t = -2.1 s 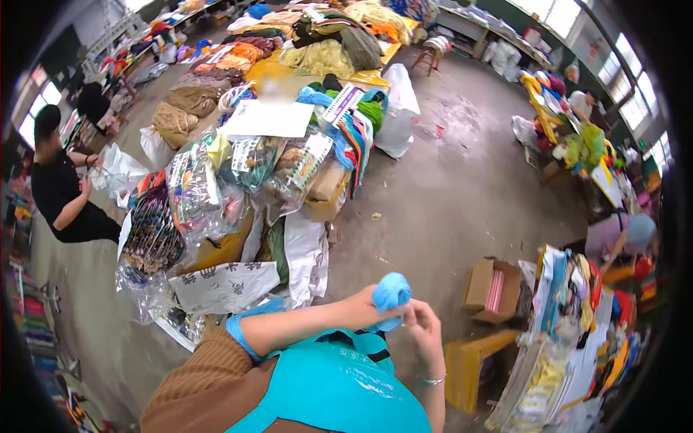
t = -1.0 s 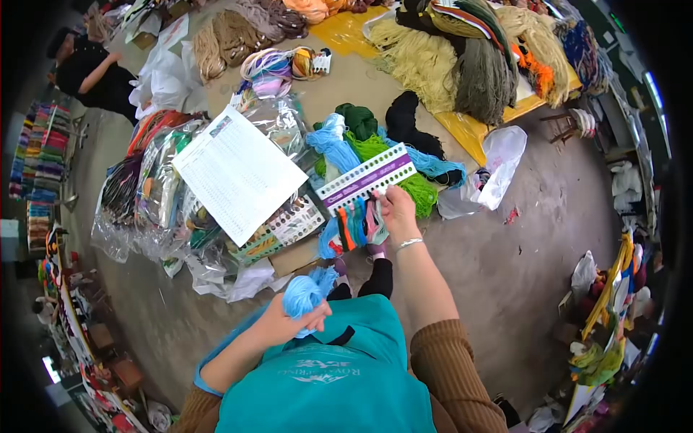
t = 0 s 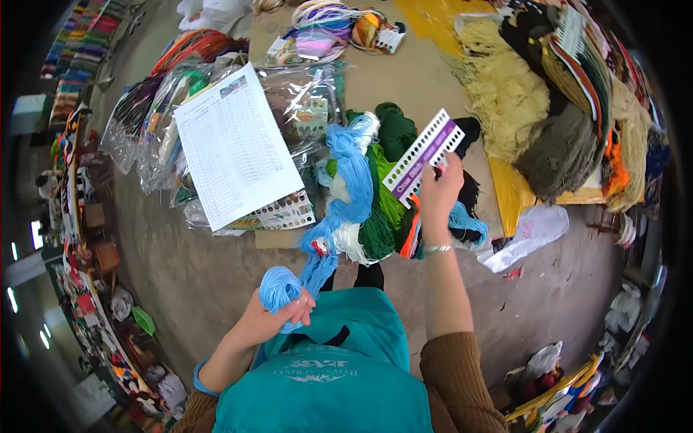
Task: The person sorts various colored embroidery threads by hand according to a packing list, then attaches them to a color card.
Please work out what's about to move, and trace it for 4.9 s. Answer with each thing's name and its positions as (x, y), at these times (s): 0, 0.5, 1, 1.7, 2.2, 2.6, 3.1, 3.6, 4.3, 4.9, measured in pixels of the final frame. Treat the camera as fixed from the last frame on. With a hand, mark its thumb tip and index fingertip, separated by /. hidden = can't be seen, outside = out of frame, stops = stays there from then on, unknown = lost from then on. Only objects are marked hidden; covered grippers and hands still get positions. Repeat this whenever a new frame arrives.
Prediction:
light blue thread skein: (280, 292) (269, 294) (221, 331) (123, 324) (89, 276) (70, 233) (61, 170) (58, 124) (64, 88) (64, 80)
knotted blue thread skein: (346, 189) (368, 196) (294, 292) (155, 296) (111, 256) (89, 216) (80, 152) (75, 107) (76, 76) (70, 74)
purple and white color card with threads: (424, 157) (441, 148) (441, 148) hidden hidden hidden hidden hidden hidden hidden
left hand: (303, 299)/(308, 305) (289, 299)/(296, 304) (233, 340)/(241, 314) (118, 318)/(123, 311) (83, 269)/(85, 264) (66, 229)/(70, 224) (59, 168)/(61, 166) (58, 123)/(59, 122) (63, 87)/(64, 86) (63, 82)/(63, 82)
right hand: (429, 166)/(444, 154) (396, 165)/(404, 152) (271, 326)/(254, 312) (133, 319)/(136, 321) (92, 268)/(97, 270) (75, 230)/(77, 230) (67, 167)/(68, 167) (63, 117)/(65, 117) (67, 84)/(69, 83) (65, 79)/(65, 79)

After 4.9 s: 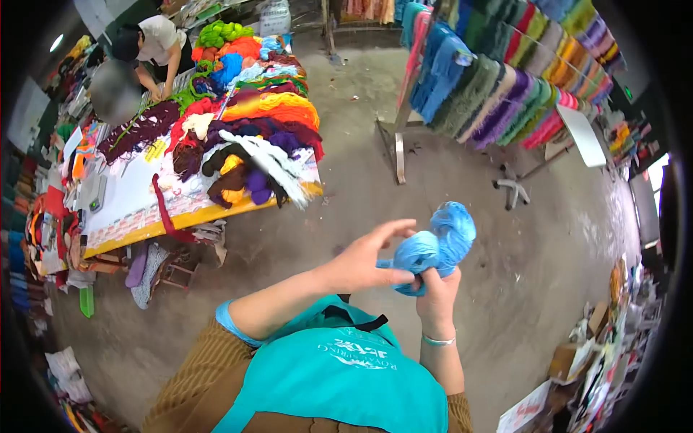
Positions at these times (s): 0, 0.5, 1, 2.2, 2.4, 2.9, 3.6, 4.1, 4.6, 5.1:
light blue thread skein: (416, 258) (404, 59) outside outside outside outside (526, 24) (541, 42) (554, 49) (549, 36)
knotted blue thread skein: (452, 236) (436, 64) (390, 14) outside outside (501, 1) (552, 51) (556, 64) (560, 60) (536, 21)
left hand: (405, 274)/(410, 223) (405, 69)/(405, 75) (379, 2)/(379, 4) outside outside outside (523, 22)/(523, 23) (538, 38)/(539, 40) (554, 47)/(555, 51) (548, 33)/(548, 37)
right hand: (422, 261)/(422, 264) (428, 69)/(418, 73) (388, 19)/(383, 22) outside outside (504, 1)/(505, 2) (557, 50)/(559, 52) (565, 64)/(565, 64) (564, 59)/(564, 61) (535, 18)/(536, 19)

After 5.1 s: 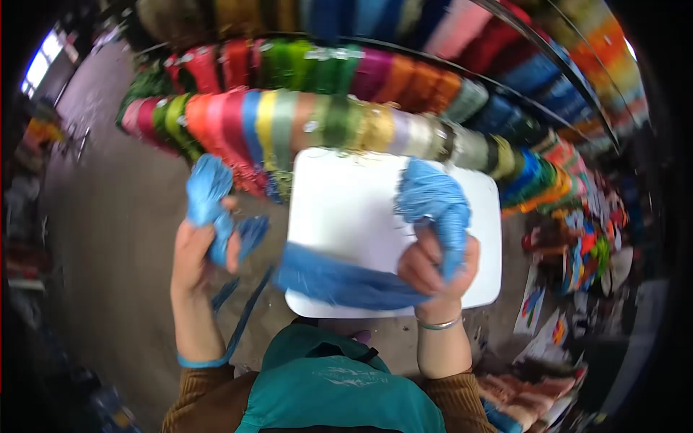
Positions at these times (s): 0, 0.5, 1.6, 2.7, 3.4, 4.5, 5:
light blue thread skein: (213, 206) (520, 361) (597, 273) (601, 157) (577, 116) (582, 102) (590, 109)
knotted blue thread skein: (433, 233) (521, 358) (554, 318) (577, 187) (571, 130) (572, 127) (586, 144)
left hand: (208, 227)/(232, 205) (509, 388)/(522, 366) (596, 280)/(596, 276) (602, 155)/(603, 159) (577, 106)/(577, 107) (581, 101)/(579, 100) (589, 108)/(588, 108)
right hand: (471, 228)/(443, 233) (548, 371)/(549, 357) (575, 312)/(576, 311) (596, 178)/(595, 175) (580, 118)/(579, 117) (579, 115)/(578, 115) (592, 133)/(591, 133)

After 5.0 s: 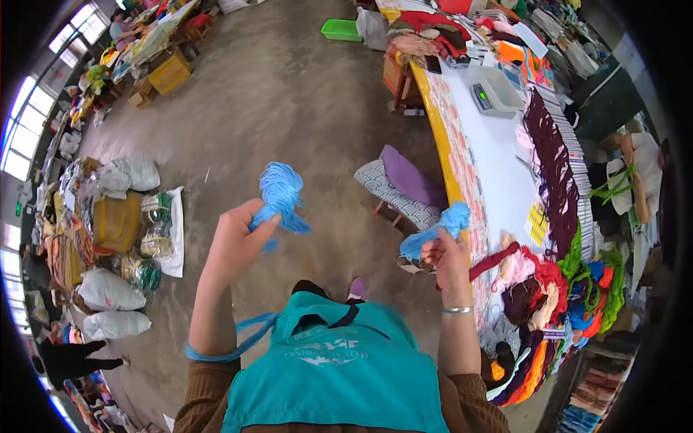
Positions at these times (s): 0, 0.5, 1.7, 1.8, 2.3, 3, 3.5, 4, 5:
light blue thread skein: (278, 198) (312, 49) (416, 22) (424, 12) (439, 7) (415, 11) (411, 8) (416, 9) (432, 26)
knotted blue thread skein: (442, 228) (450, 156) (460, 145) stops
left hand: (277, 220)/(273, 224) (305, 56)/(299, 59) outside/(367, 2) (373, 3)/(369, 4) (403, 7)/(403, 22) (421, 3)/(431, 17) (410, 3)/(415, 9) (416, 5)/(423, 10) (401, 4)/(396, 3)
right hand: (443, 229)/(436, 233) (466, 115)/(457, 116) (490, 58)/(490, 61) (493, 38)/(493, 38) (468, 9)/(469, 7) (413, 13)/(415, 15) (412, 11)/(414, 13) (423, 11)/(424, 12) (492, 64)/(489, 63)

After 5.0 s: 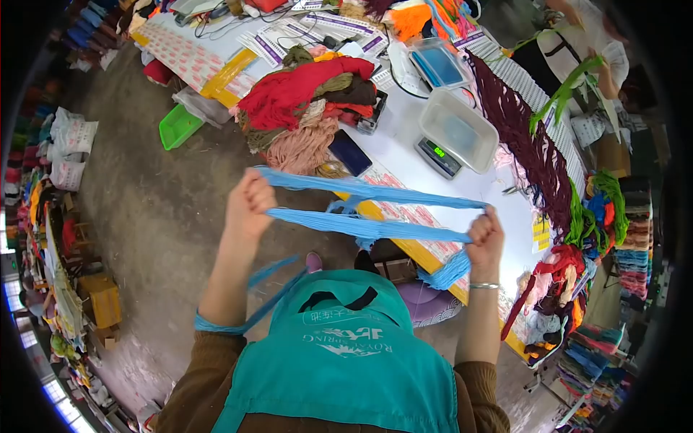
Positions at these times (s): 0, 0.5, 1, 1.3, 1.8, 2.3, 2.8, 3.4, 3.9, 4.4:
light blue thread skein: (366, 211) (366, 214) (357, 210) (351, 211) (437, 240) (497, 249) (585, 215) (555, 109) (456, 127) (453, 131)
small bunch of light blue threads: hidden hidden hidden hidden (213, 203) (217, 200) (178, 214) (206, 226) (241, 221) (279, 201)
left hand: (252, 169)/(248, 185) (197, 183)/(205, 192) (218, 165)/(220, 181) (184, 174)/(181, 185) (160, 173)/(165, 187) (144, 195)/(142, 204) (130, 196)/(134, 200) (138, 221)/(141, 223) (177, 222)/(183, 223) (223, 206)/(231, 207)
right hand: (491, 207)/(492, 221) (556, 231)/(552, 227) (520, 208)/(514, 210) (545, 230)/(540, 229) (528, 248)/(533, 255) (587, 255)/(582, 274) (658, 186)/(652, 203) unknown

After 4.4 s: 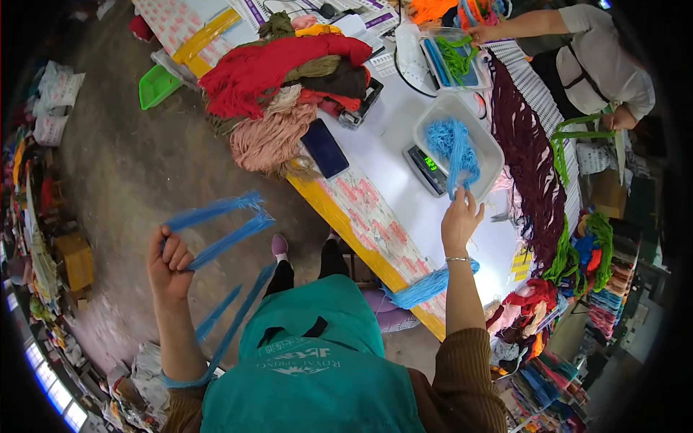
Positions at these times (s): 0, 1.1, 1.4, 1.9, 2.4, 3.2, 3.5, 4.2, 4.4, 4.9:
light blue thread skein: (454, 150) (453, 151) (458, 158) (462, 175) (464, 173) (465, 170) (464, 175) (506, 253) (512, 290) (619, 201)
small bunch of light blue threads: (220, 225) (254, 231) (347, 208) (401, 203) (402, 198) (407, 196) (401, 195) (209, 224) (167, 237) (132, 290)
left hand: (157, 229)/(164, 235) (225, 244)/(256, 241) (390, 215)/(399, 219) (452, 213)/(453, 207) (449, 207)/(448, 205) (458, 207)/(460, 203) (443, 195)/(442, 199) (131, 235)/(133, 247) (114, 255)/(117, 258) (87, 291)/(90, 285)
right hand: (452, 204)/(457, 190) (452, 194)/(461, 190) (469, 191)/(457, 191) (457, 215)/(444, 212) (458, 212)/(446, 209) (459, 206)/(452, 202) (482, 206)/(476, 203) (648, 196)/(648, 184) unknown

